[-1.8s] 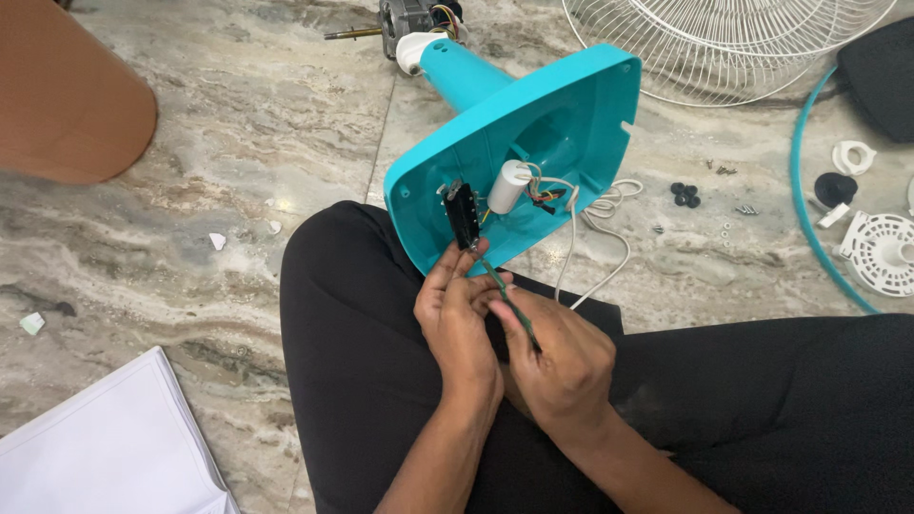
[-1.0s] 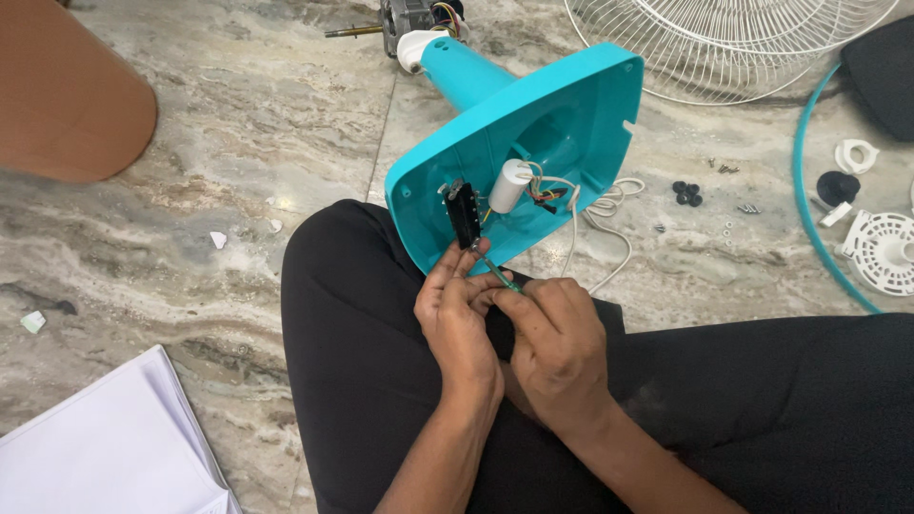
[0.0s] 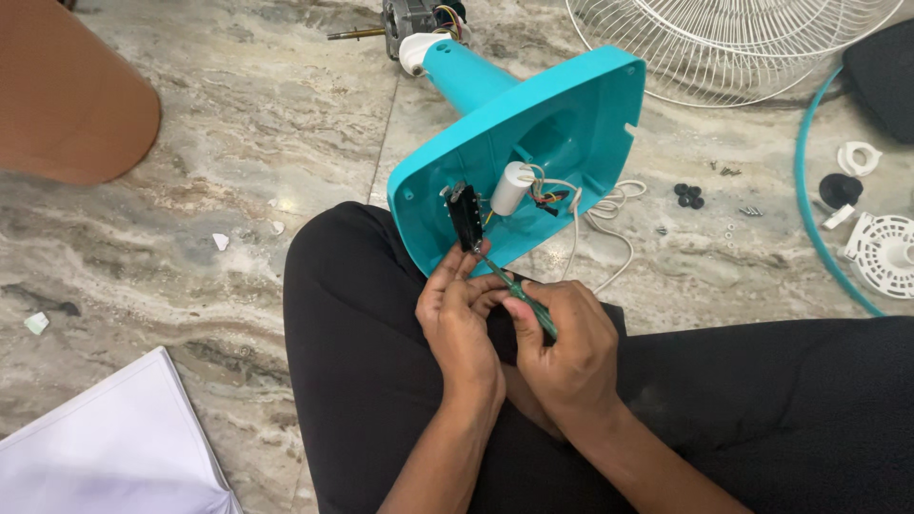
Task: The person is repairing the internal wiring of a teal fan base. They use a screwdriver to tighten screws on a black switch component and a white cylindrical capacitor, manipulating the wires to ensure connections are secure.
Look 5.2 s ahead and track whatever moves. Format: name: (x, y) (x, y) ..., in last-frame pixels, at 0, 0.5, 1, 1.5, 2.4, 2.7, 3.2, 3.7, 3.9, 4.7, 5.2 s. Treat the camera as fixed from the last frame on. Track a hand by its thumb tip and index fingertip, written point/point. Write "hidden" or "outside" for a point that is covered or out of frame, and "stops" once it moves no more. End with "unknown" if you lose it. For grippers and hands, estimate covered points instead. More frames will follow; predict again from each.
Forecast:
green screwdriver: (526, 300) (523, 292) (507, 284) (507, 283) (504, 284) (512, 284) stops
right hand: (504, 300)/(528, 287) (531, 306)/(520, 304) (511, 297)/(516, 283) (518, 301)/(513, 292) (506, 305)/(505, 295) (515, 294)/(522, 288) (505, 300)/(514, 289) (514, 299)/(516, 280) (515, 297)/(520, 278) (520, 294)/(515, 284) (524, 292)/(521, 278)

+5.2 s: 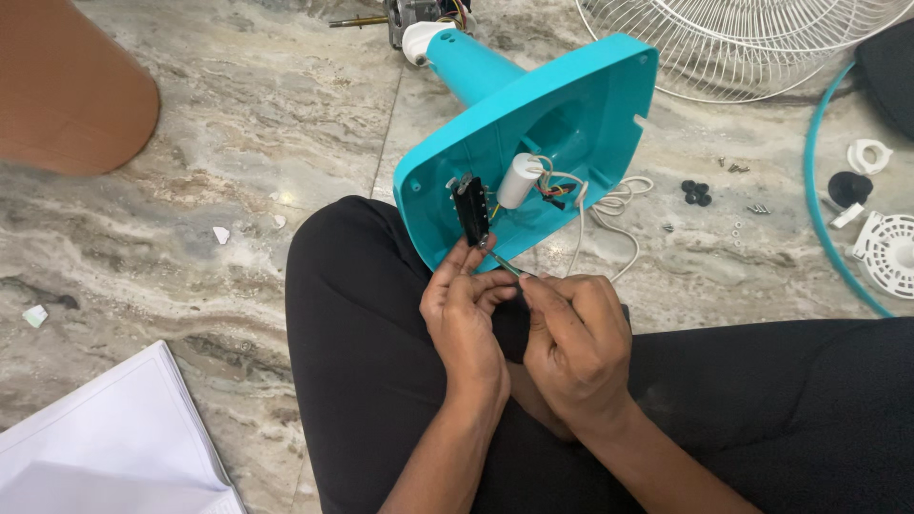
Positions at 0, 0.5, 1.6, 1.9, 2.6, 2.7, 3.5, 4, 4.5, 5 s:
green screwdriver: (518, 276) (517, 277) (539, 299) (532, 296) (518, 287) (516, 286) (523, 295) (523, 280) (520, 289) (520, 296)
left hand: (474, 272)/(471, 234) (473, 266)/(470, 233) (490, 263)/(468, 231) (470, 270)/(463, 234) stops
right hand: (529, 289)/(526, 274) (531, 296)/(523, 282) (533, 289)/(531, 305) (521, 298)/(526, 291) (519, 294)/(521, 274) (517, 296)/(519, 277) (515, 296)/(522, 283) (525, 295)/(528, 285) (518, 299)/(525, 278) (510, 307)/(523, 283)

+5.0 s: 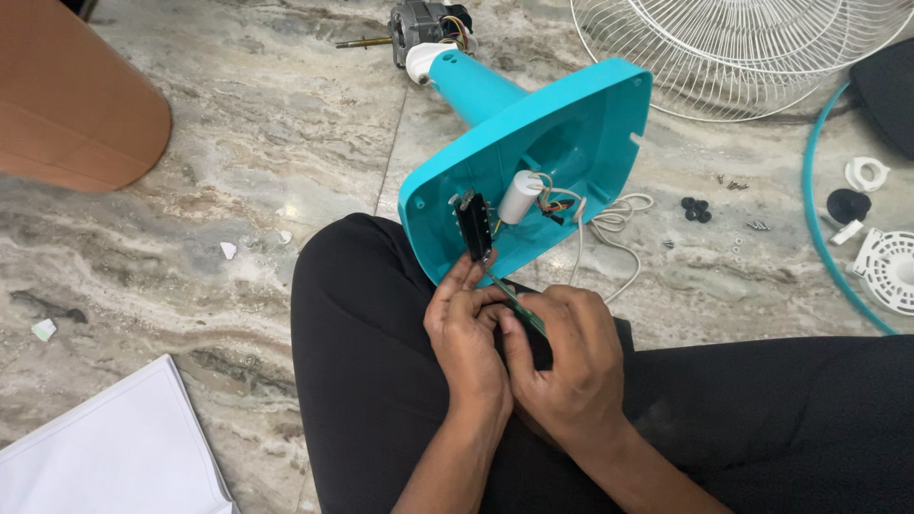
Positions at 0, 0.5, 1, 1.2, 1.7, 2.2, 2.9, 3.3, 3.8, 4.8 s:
green screwdriver: (524, 311) (563, 305) (539, 285) (529, 284) (529, 279) (528, 280) (596, 257) (522, 274) (547, 273) (712, 225)
left hand: (470, 289)/(471, 253) (471, 279)/(474, 252) (461, 287)/(474, 254) (462, 283)/(476, 253) (464, 285)/(478, 253) (465, 283)/(477, 253) (459, 285)/(469, 255) (458, 288)/(466, 251) (473, 284)/(456, 242) (471, 282)/(455, 244)
right hand: (514, 322)/(527, 299) (548, 302)/(569, 288) (508, 272)/(509, 262) (489, 275)/(494, 265) (493, 268)/(496, 267) (494, 270)/(496, 263) (561, 249)/(564, 241) (502, 269)/(509, 261) (521, 265)/(531, 258) (688, 242)/(690, 237)

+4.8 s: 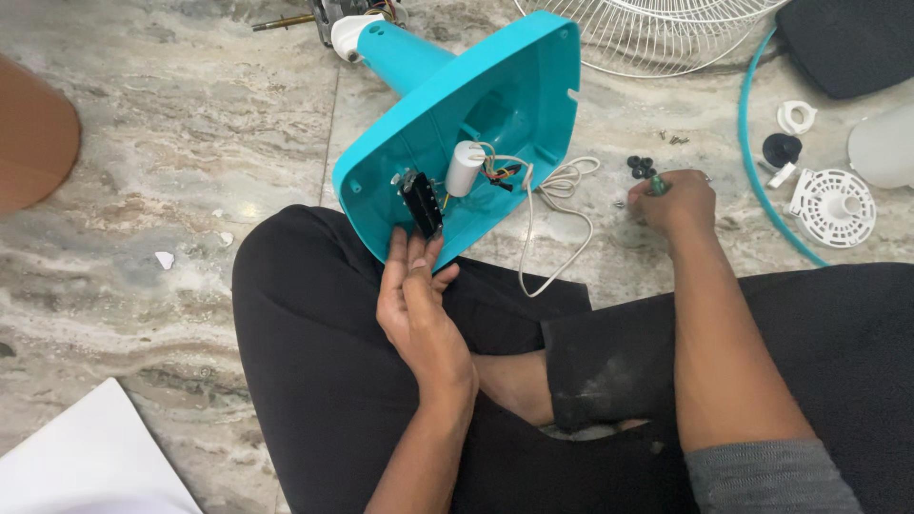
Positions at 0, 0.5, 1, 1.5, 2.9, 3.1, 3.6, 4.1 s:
green screwdriver: (654, 184) (650, 188) (647, 190) (640, 190) (653, 182) (645, 168) (477, 245) (467, 241)
left hand: (416, 264)/(400, 228) (415, 262)/(401, 227) (415, 263)/(400, 227) (414, 264)/(400, 230) (412, 266)/(398, 233) (402, 266)/(399, 230) (387, 274)/(405, 231) (387, 274)/(404, 232)
right hand: (635, 203)/(635, 198) (630, 208)/(632, 199) (623, 209)/(633, 201) (612, 210)/(631, 203) (632, 184)/(637, 184) (615, 154)/(620, 151) (422, 232)/(447, 203) (426, 231)/(448, 203)

